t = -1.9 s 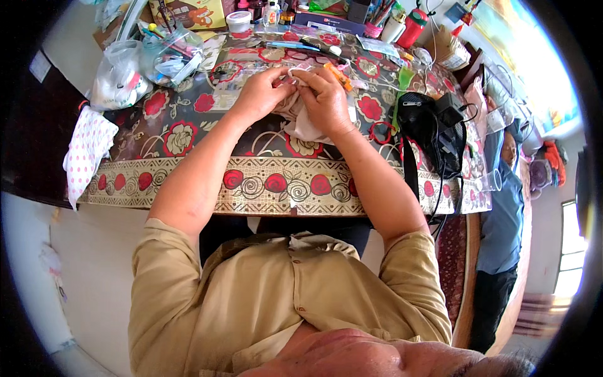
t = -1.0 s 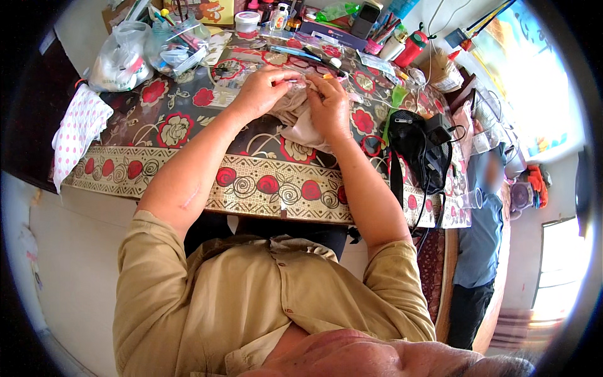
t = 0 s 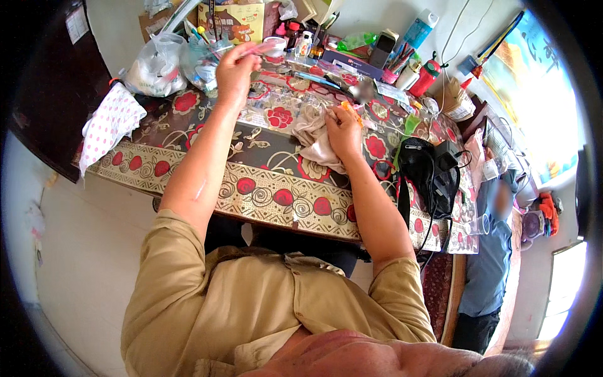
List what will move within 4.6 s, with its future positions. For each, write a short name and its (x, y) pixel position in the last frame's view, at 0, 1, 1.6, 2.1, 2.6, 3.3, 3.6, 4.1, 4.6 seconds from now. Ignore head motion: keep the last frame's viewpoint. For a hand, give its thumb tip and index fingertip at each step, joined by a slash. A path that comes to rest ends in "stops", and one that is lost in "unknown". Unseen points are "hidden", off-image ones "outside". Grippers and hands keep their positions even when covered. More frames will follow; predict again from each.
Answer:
off-white wiping cloth: (316, 137) (313, 139) (304, 156) (310, 165) (302, 146) (319, 148) (320, 148) (329, 142) (324, 143)
orange utility knife: (351, 112) (351, 112) (355, 114) (354, 122) (305, 97) (322, 108) stops
left hand: (254, 57)/(254, 45) (214, 32)/(199, 16) (337, 107)/(343, 104) (346, 125)/(350, 118) (290, 100)/(290, 93) (311, 120)/(316, 108) (314, 122)/(317, 111) (314, 124)/(315, 113) (313, 114)/(320, 110)
right hand: (327, 118)/(330, 109) (323, 118)/(326, 110) (293, 152)/(290, 127) (290, 153)/(291, 123) (299, 134)/(300, 117) (320, 115)/(320, 108) (327, 113)/(326, 107) (336, 109)/(340, 102) (332, 110)/(335, 105)

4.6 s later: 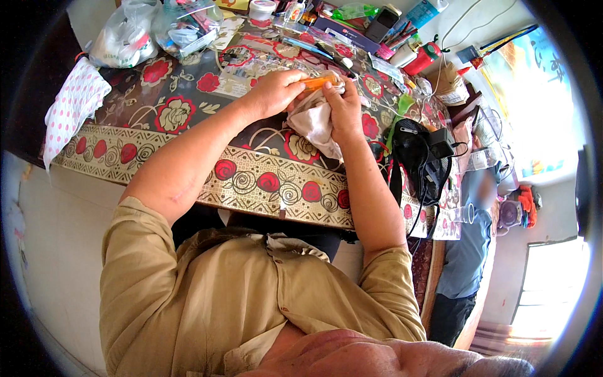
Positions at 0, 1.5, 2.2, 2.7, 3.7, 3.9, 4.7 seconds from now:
off-white wiping cloth: (314, 118) (303, 105) (305, 106) (306, 106) (297, 116) (303, 107) (301, 105)
orange utility knife: (317, 82) (307, 73) (311, 73) (312, 72) (309, 69) (303, 72) (304, 72)
left hand: (304, 86)/(311, 81) (299, 76)/(306, 71) (303, 79)/(308, 73) (302, 77)/(309, 70) (292, 74)/(306, 62) stops
right hand: (326, 83)/(329, 76) (320, 91)/(321, 66) (322, 92)/(325, 67) (324, 90)/(328, 67) (305, 96)/(303, 72) (319, 91)/(319, 69) (313, 96)/(315, 68)

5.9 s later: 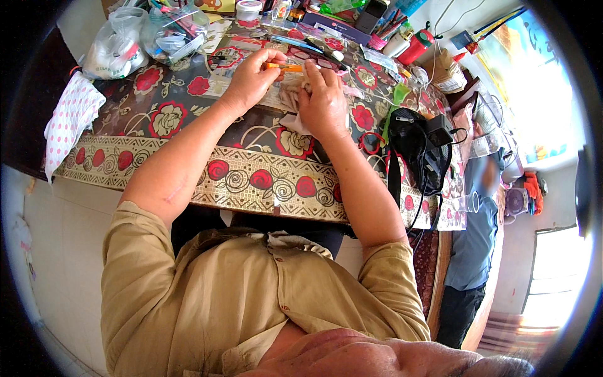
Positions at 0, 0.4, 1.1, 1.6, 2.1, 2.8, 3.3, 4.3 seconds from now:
orange utility knife: (287, 68) (292, 72) (302, 71) (295, 73) (299, 75) (281, 71) (295, 71) (294, 70)
left hand: (282, 68)/(285, 59) (287, 76)/(291, 71) (288, 78)/(290, 72) (289, 83)/(291, 68) (292, 83)/(296, 70) (286, 78)/(290, 64) (290, 80)/(296, 65) (288, 72)/(291, 60)
right hand: (305, 90)/(310, 64) (307, 91)/(310, 63) (311, 87)/(322, 63) (308, 89)/(311, 64) (316, 84)/(318, 62) (297, 90)/(293, 68) (313, 83)/(312, 60) (307, 85)/(304, 64)

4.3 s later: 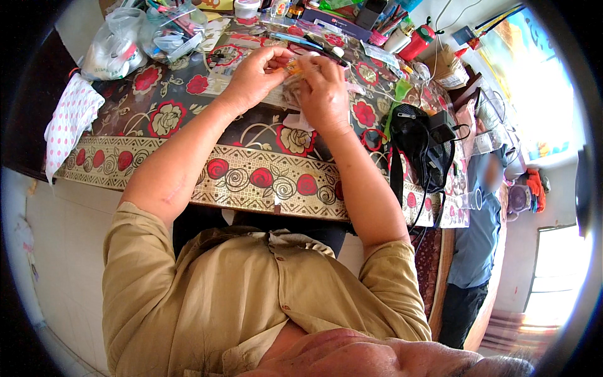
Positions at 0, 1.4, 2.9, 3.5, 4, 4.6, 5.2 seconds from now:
off-white wiping cloth: (295, 99) (310, 108) (299, 104) (298, 102) (298, 106) stops
orange utility knife: (293, 67) (304, 73) (270, 38) outside (168, 2) hidden hidden
left hand: (287, 69)/(290, 57) (290, 85)/(300, 66) (268, 49)/(268, 35) outside outside outside outside
right hand: (307, 82)/(303, 60) (312, 79)/(325, 68) (296, 85)/(311, 69) (295, 89)/(306, 68) (294, 91)/(302, 70) stops

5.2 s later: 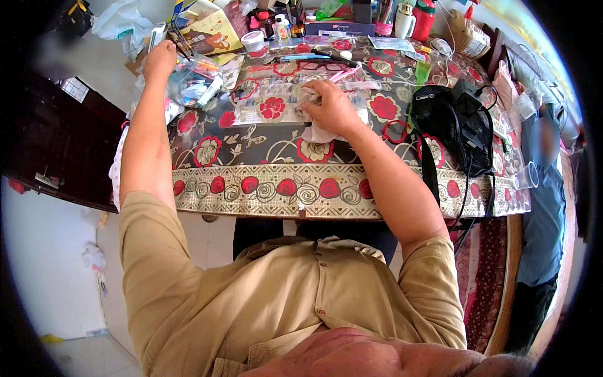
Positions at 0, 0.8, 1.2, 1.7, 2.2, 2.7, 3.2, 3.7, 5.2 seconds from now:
off-white wiping cloth: (313, 119) (311, 121) (310, 128) (309, 129) (309, 121) (317, 108) (314, 121) (328, 110) (309, 129)
metal spoon: hidden hidden hidden hidden (254, 43) (288, 76) (308, 90) (304, 100) (287, 99)
left hand: (173, 46)/(172, 45) (236, 45)/(241, 40) (283, 59)/(291, 55) (268, 59)/(274, 53) (262, 60)/(265, 60) (283, 99)/(288, 101) (294, 116)/(291, 116) (291, 117)/(289, 117) (286, 94)/(287, 100)
right hand: (305, 105)/(308, 86) (303, 110)/(303, 86) (303, 113)/(295, 92) (300, 112)/(295, 91) (301, 107)/(301, 87) (314, 88)/(312, 78) (300, 98)/(298, 92) (326, 75)/(324, 75) (291, 112)/(294, 106)

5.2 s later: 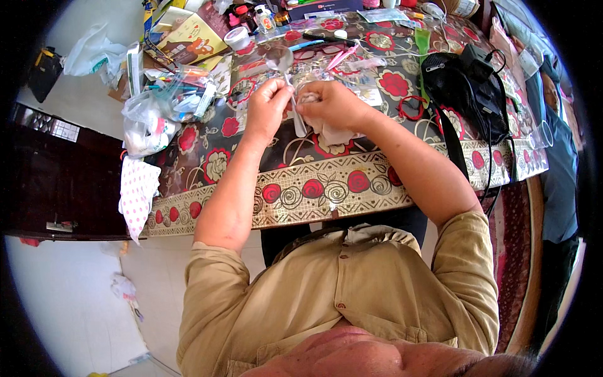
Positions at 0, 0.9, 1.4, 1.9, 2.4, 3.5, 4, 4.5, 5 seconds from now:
off-white wiping cloth: (322, 121) (334, 86) (335, 86) (315, 103) (329, 99) (317, 89) (311, 96) (316, 103) (315, 88)
metal spoon: (291, 92) (293, 82) (308, 87) (283, 81) (295, 89) (295, 94) (295, 100) (288, 81) (298, 91)
left hand: (290, 87)/(291, 93) (297, 89)/(301, 83) (323, 107)/(313, 90) (298, 92)/(300, 92) (310, 92)/(313, 90) (301, 89)/(306, 99) (301, 89)/(306, 102) (292, 86)/(296, 101) (303, 91)/(309, 102)
right hand: (299, 106)/(300, 99) (332, 64)/(343, 44) (342, 54)/(342, 54) (320, 95)/(315, 65) (327, 84)/(315, 66) (318, 83)/(301, 65) (314, 92)/(289, 77) (316, 90)/(295, 72) (319, 86)/(302, 63)

